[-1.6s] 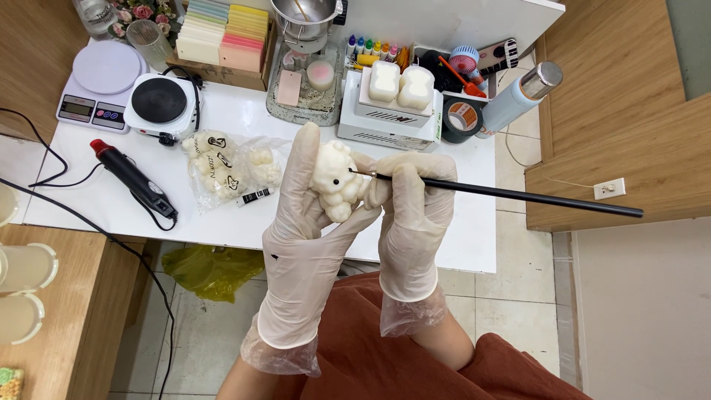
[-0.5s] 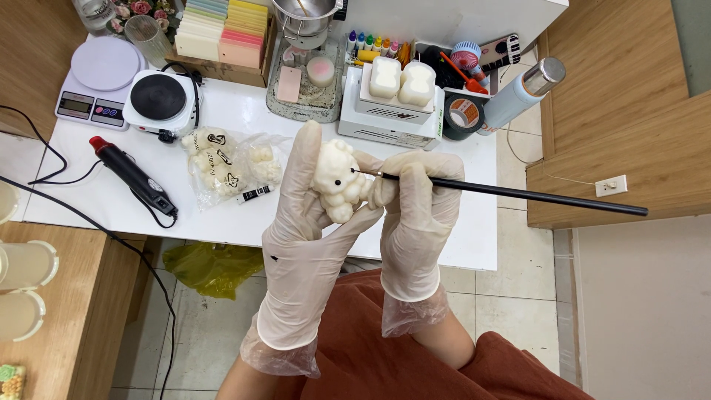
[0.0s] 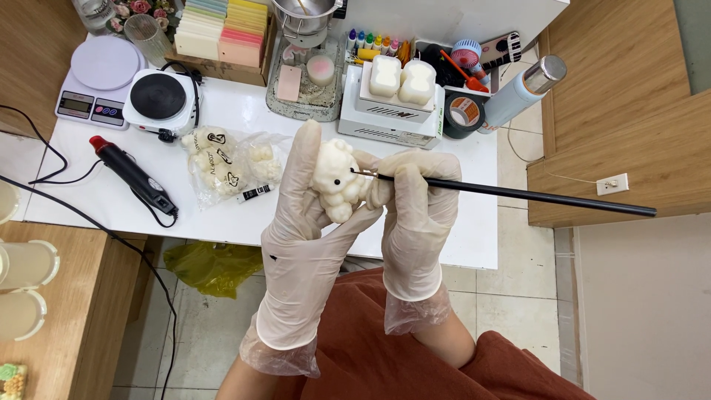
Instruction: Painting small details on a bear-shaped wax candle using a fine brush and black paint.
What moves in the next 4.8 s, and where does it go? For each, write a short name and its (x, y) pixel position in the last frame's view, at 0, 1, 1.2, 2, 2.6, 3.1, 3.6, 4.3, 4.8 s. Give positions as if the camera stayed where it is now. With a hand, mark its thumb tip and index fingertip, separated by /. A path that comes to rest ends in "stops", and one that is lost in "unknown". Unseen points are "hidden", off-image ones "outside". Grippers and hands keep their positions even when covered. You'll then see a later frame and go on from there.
white bear-shaped candle: (339, 181) (339, 182) (339, 183) (357, 212) (339, 197) (353, 207) (359, 208) stops
long black fine paintbrush: (504, 192) (503, 191) (514, 190) (535, 208) (532, 192) (542, 199) (547, 218) (540, 226) (541, 228)
left hand: (376, 216)/(304, 128) (379, 216)/(304, 125) (363, 205)/(295, 117) (393, 254)/(355, 155) (376, 235)/(330, 146) (382, 252)/(346, 165) (386, 250)/(353, 163) stops
right hand: (406, 167)/(404, 168) (420, 164)/(414, 168) (445, 164)/(429, 174) (480, 196)/(466, 191) (475, 168)/(461, 173) (461, 193)/(452, 196) (458, 201)/(455, 207) (442, 206)/(446, 205) (440, 203)/(447, 205)

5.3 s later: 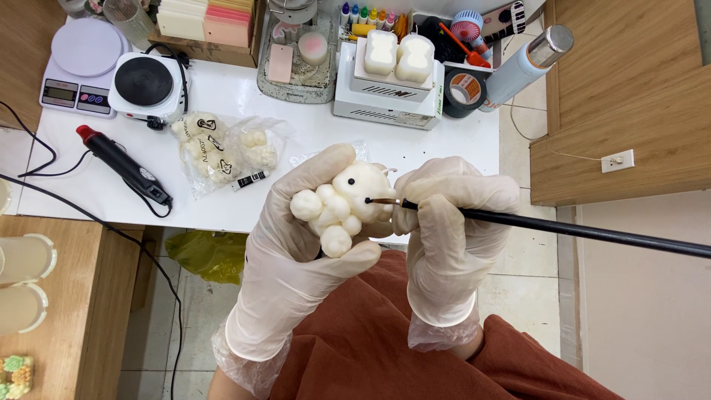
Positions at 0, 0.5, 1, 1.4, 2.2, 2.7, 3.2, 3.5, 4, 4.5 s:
long black fine paintbrush: (543, 224) (536, 204) (550, 208) (549, 211) (547, 209) (549, 202) (547, 205) (551, 191) (548, 201) (549, 202)
right hand: (432, 198)/(437, 197) (468, 206)/(450, 194) (444, 191)/(442, 199) (436, 193)/(437, 198) (429, 185)/(432, 191) (437, 185)/(437, 194) (431, 186)/(436, 191) (446, 183)/(443, 190) (433, 180)/(437, 188) (432, 179)/(437, 189)

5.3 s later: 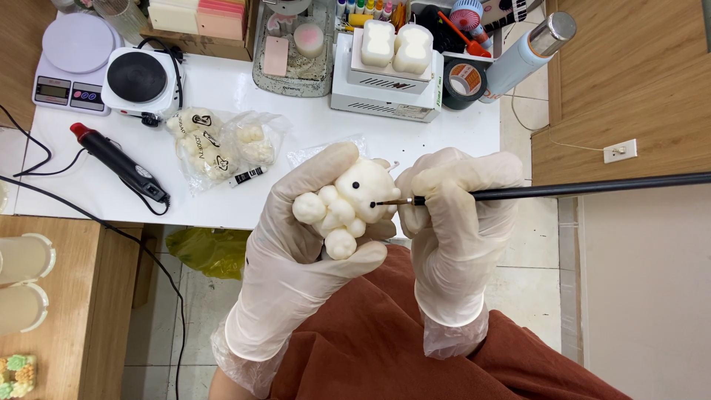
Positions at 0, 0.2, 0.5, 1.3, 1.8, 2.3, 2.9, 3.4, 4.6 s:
white bear-shaped candle: (348, 207) (346, 207) (337, 201) (328, 219) stops
long black fine paintbrush: (552, 190) (550, 195) (557, 185) (513, 211) (516, 235) stops
left hand: (381, 253)/(341, 156) (380, 252)/(338, 156) (363, 245)/(336, 153) (253, 207)/(343, 215) (252, 213)/(339, 215) (255, 208)/(337, 209) (264, 208)/(337, 211) (254, 207)/(341, 209) (255, 209)/(341, 211)
right hand: (439, 177)/(444, 189) (432, 177)/(437, 188) (460, 175)/(454, 190) (414, 195)/(422, 192) (407, 213)/(412, 212) (399, 220)/(406, 215) (396, 219)/(403, 214) (397, 219)/(404, 214) (403, 218)/(409, 213)

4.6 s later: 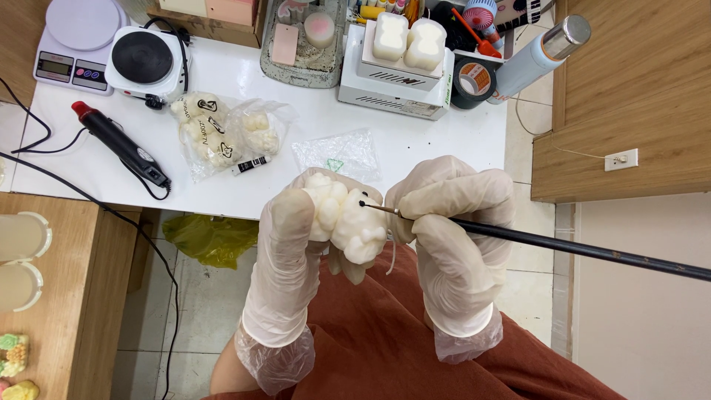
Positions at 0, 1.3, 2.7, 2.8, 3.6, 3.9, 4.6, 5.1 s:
long black fine paintbrush: (539, 240) (538, 239) (542, 238) (542, 238) (547, 221) stops
right hand: (425, 215)/(432, 211) (423, 214)/(431, 210) (420, 218)/(430, 213) (419, 218)/(429, 213) (447, 200)/(431, 207) stops

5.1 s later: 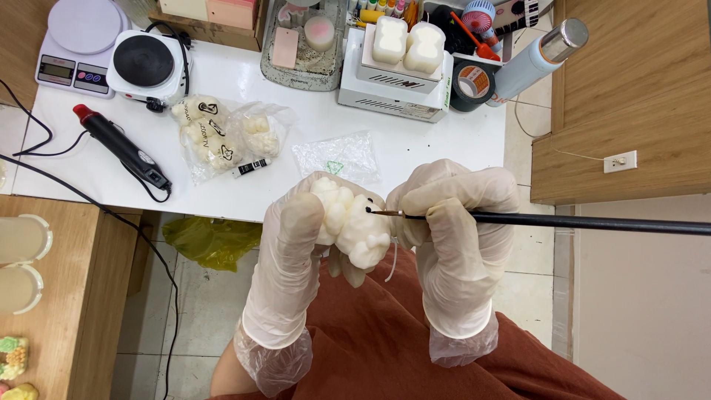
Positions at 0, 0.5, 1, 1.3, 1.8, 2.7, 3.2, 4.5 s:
white bear-shaped candle: (352, 222) (354, 224) (354, 223) (352, 221) (351, 221) (352, 223) (351, 224) (368, 188)
long black fine paintbrush: (545, 220) (550, 223) (548, 229) (546, 230) (544, 230) (545, 230) (542, 229) (564, 211)
left hand: (292, 201)/(359, 215) (302, 206)/(359, 210) (306, 202)/(355, 209) (304, 206)/(354, 209) (302, 202)/(353, 207) (303, 206)/(355, 209) (300, 206)/(353, 214) (398, 236)/(343, 123)
right hand: (443, 201)/(435, 209) (452, 205)/(436, 214) (449, 208)/(418, 225) (450, 207)/(418, 222) (440, 207)/(410, 225) (442, 209)/(419, 219) (441, 205)/(415, 220) (516, 165)/(491, 177)

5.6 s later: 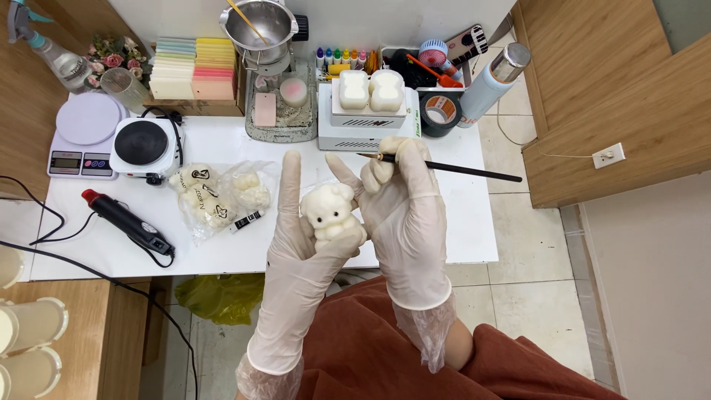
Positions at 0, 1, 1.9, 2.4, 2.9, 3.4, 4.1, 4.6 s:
white bear-shaped candle: (331, 214) (308, 220) (252, 202) (255, 202) (256, 204) (266, 201) (252, 203) (209, 218)
long black fine paintbrush: (440, 167) (463, 183) (403, 305) (404, 290) (413, 286) (411, 273) (406, 277) (413, 286)
left hand: (356, 236)/(292, 159) (336, 246)/(276, 174) (272, 217)/(190, 170) (275, 214)/(188, 168) (275, 221)/(194, 171) (247, 210)/(219, 160) (268, 212)/(204, 166) (200, 215)/(191, 175)
right hand: (410, 147)/(391, 148) (417, 152)/(405, 160) (296, 278)/(287, 276) (306, 267)/(293, 270) (299, 267)/(291, 271) (306, 259)/(297, 263) (311, 260)/(302, 260) (309, 273)/(298, 267)

